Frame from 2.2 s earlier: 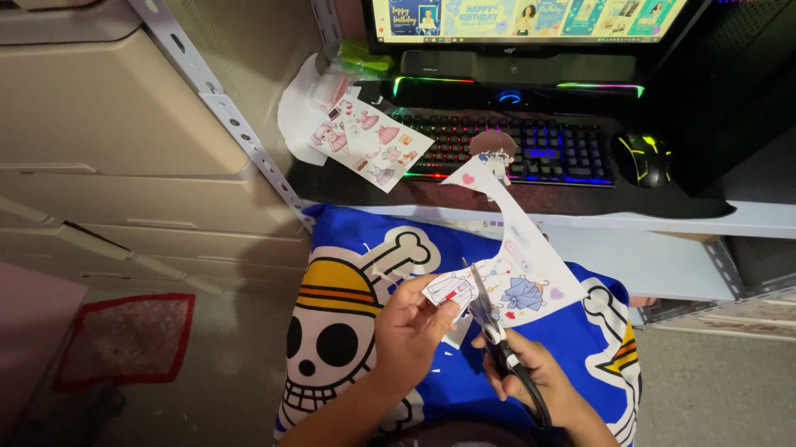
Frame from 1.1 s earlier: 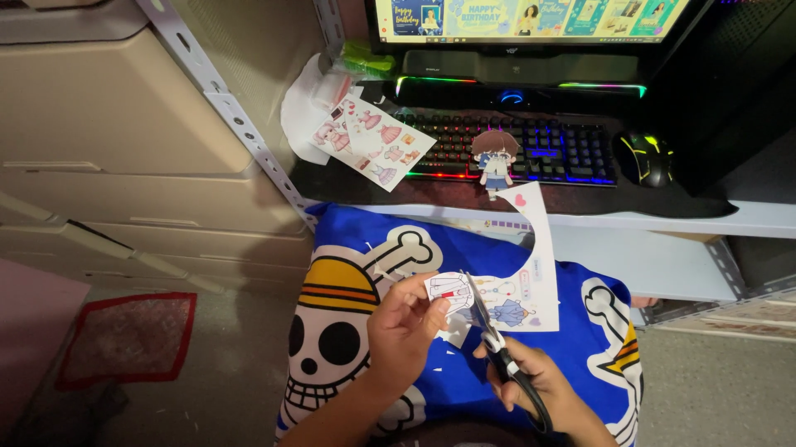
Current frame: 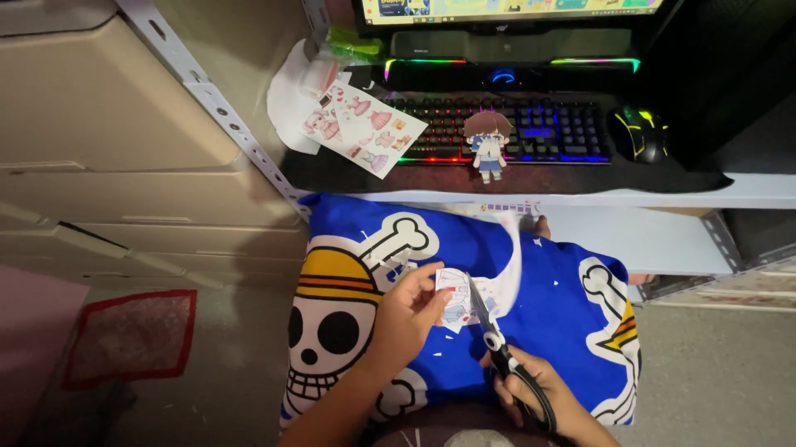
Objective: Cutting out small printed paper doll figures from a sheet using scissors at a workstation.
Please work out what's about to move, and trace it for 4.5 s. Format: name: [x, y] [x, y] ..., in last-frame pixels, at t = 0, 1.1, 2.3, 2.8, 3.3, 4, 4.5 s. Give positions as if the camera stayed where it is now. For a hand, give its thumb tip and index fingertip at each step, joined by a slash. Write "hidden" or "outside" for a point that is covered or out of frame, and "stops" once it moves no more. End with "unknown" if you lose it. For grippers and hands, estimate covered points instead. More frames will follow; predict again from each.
black-handled scissors: [495, 341] [540, 255] hidden hidden hidden hidden [537, 319]
printed sheet with blue doll outfits: [493, 293] [482, 294] [484, 294] [490, 286] [376, 154] [360, 125] [363, 143]
small white paper shirt cutout with red tie: [453, 293] hidden hidden hidden hidden hidden [487, 269]
left hand: [447, 294]/[445, 266] [461, 315]/[448, 319] [468, 323]/[459, 321] [467, 315]/[462, 314] [384, 180]/[383, 191] [370, 138]/[372, 140] [478, 268]/[484, 259]
right hand: [506, 378]/[480, 366] [519, 282]/[529, 255] [694, 381]/[673, 382] unknown

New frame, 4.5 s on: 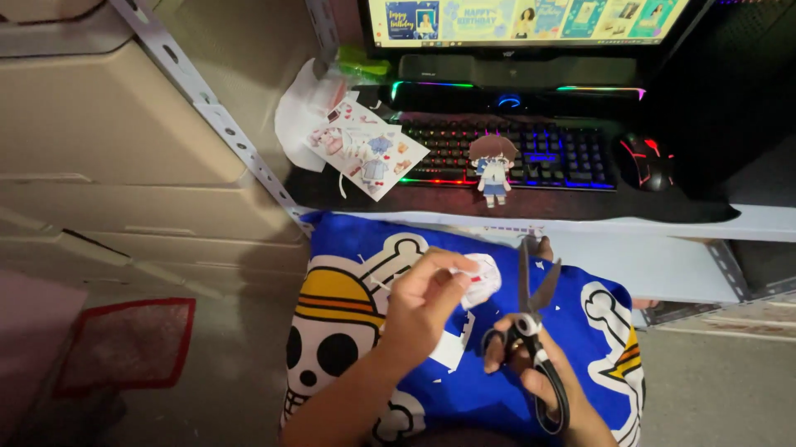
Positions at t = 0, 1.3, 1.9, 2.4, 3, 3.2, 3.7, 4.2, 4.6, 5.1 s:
black-handled scissors: [529, 328] [491, 340] stops
small white paper shirt cutout with red tie: [476, 279] [459, 292] stops
left hand: [467, 279]/[473, 270] [458, 292]/[450, 297] [460, 296]/[448, 302] [460, 296]/[447, 303] [462, 293]/[449, 302] [461, 294]/[448, 303] [462, 294]/[450, 301] stops
right hand: [524, 376]/[496, 327] [503, 398]/[459, 335] [503, 393]/[463, 326] [503, 391]/[462, 324] [506, 395]/[461, 352] stops

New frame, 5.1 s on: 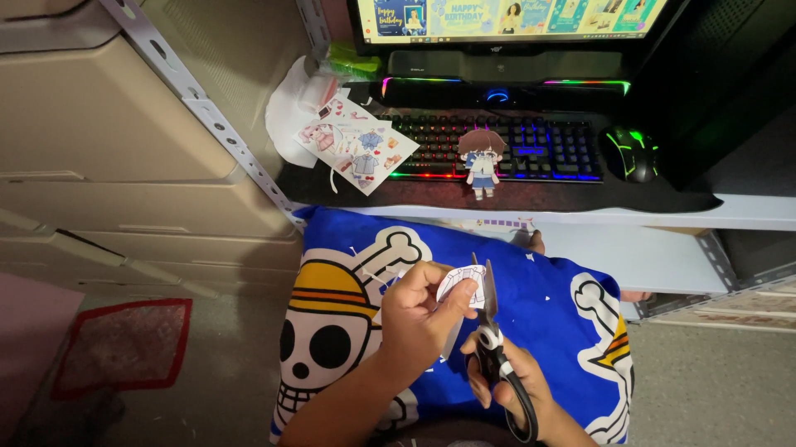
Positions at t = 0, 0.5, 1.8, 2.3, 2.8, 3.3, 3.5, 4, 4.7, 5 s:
small white paper shirt cutout with red tie: [464, 286] [461, 285] [465, 294] [465, 295] [469, 296] [469, 298] [472, 301] [470, 302] [468, 302] [473, 310]
left hand: [470, 285]/[460, 291] [468, 285]/[458, 293] [473, 294]/[463, 307] [475, 294]/[462, 310] [477, 297]/[462, 313] [478, 299]/[462, 314] [480, 300]/[466, 313] [480, 301]/[465, 316] [478, 301]/[469, 309] [478, 296]/[473, 303]

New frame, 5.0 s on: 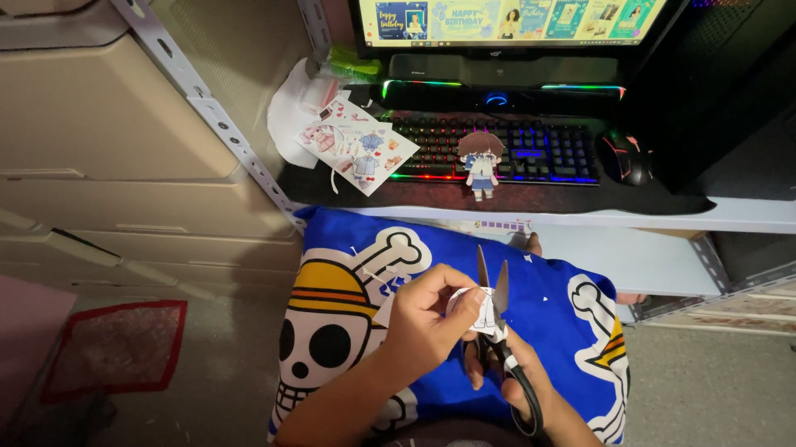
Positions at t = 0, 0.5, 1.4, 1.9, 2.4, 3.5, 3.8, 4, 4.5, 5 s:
black-handled scissors: [496, 333] [497, 335] [495, 333] [498, 339] [500, 340] [518, 316] [521, 302] [517, 306] [548, 301] [573, 294]
small white paper shirt cutout with red tie: [475, 308] [481, 310] [479, 312] [488, 315] [497, 313] [463, 325] [475, 334] [466, 331] [479, 325] [473, 308]
left hand: [480, 294]/[475, 301] [479, 297]/[471, 305] [476, 297]/[470, 305] [477, 300]/[467, 310] [482, 304]/[469, 317] [454, 312]/[471, 306] [478, 335]/[477, 337] [474, 333]/[475, 334] [475, 332]/[482, 327] [480, 326]/[467, 285]
right hand: [515, 387]/[461, 334] [514, 386]/[461, 332] [512, 382]/[461, 338] [516, 378]/[462, 340] [513, 375]/[463, 324] [496, 361]/[487, 325] [474, 341]/[489, 301] [469, 342]/[486, 306] [490, 335]/[511, 297] [499, 317]/[529, 284]

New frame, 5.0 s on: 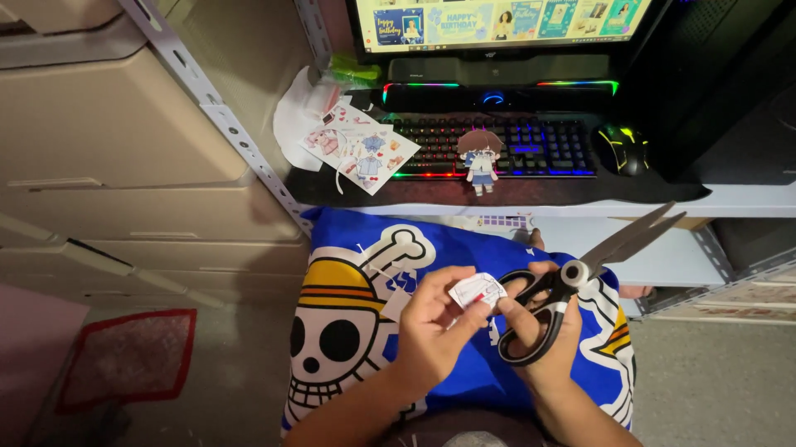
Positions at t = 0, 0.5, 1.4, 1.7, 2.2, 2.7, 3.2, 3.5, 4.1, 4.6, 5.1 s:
black-handled scissors: [573, 276] [498, 310] [504, 309] [504, 309] [505, 310] [505, 310] [505, 312] [502, 317] [494, 329] stops
small white paper shirt cutout with red tie: [478, 293] [460, 264] [479, 276] [479, 276] [481, 277] [482, 278] [483, 277] [478, 272] [485, 269] stops
left hand: [485, 309]/[472, 271] [470, 283]/[471, 270] [484, 298]/[486, 274] [484, 298]/[487, 274] [485, 298]/[488, 275] [485, 299]/[489, 275] [488, 300]/[489, 276] [474, 291]/[477, 274] stops
right hand: [503, 301]/[531, 269] [495, 366]/[469, 311] [503, 363]/[480, 290] [504, 365]/[486, 289] [506, 365]/[486, 289] [507, 364]/[486, 289] [506, 361]/[481, 295] [505, 369]/[474, 324] [506, 384]/[465, 335] [505, 384]/[467, 320] [506, 387]/[465, 323]

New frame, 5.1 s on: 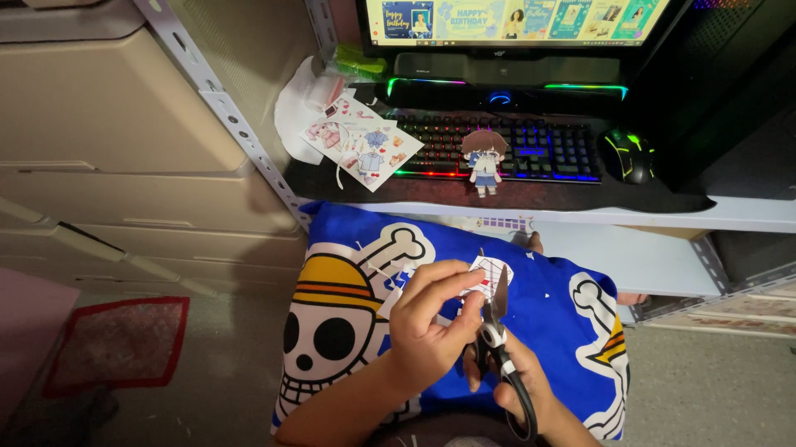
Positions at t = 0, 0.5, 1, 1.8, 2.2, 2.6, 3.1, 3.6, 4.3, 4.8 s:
small white paper shirt cutout with red tie: [488, 276] [488, 276] [490, 279] [489, 279] [485, 287] [484, 286] [483, 289] [481, 291] [482, 290] [477, 304]
right hand: [505, 395]/[464, 327] [503, 392]/[467, 322] [504, 396]/[464, 326] [504, 394]/[467, 325] [519, 395]/[457, 329] [516, 392]/[459, 332] [523, 387]/[467, 338] [521, 387]/[466, 333] stops

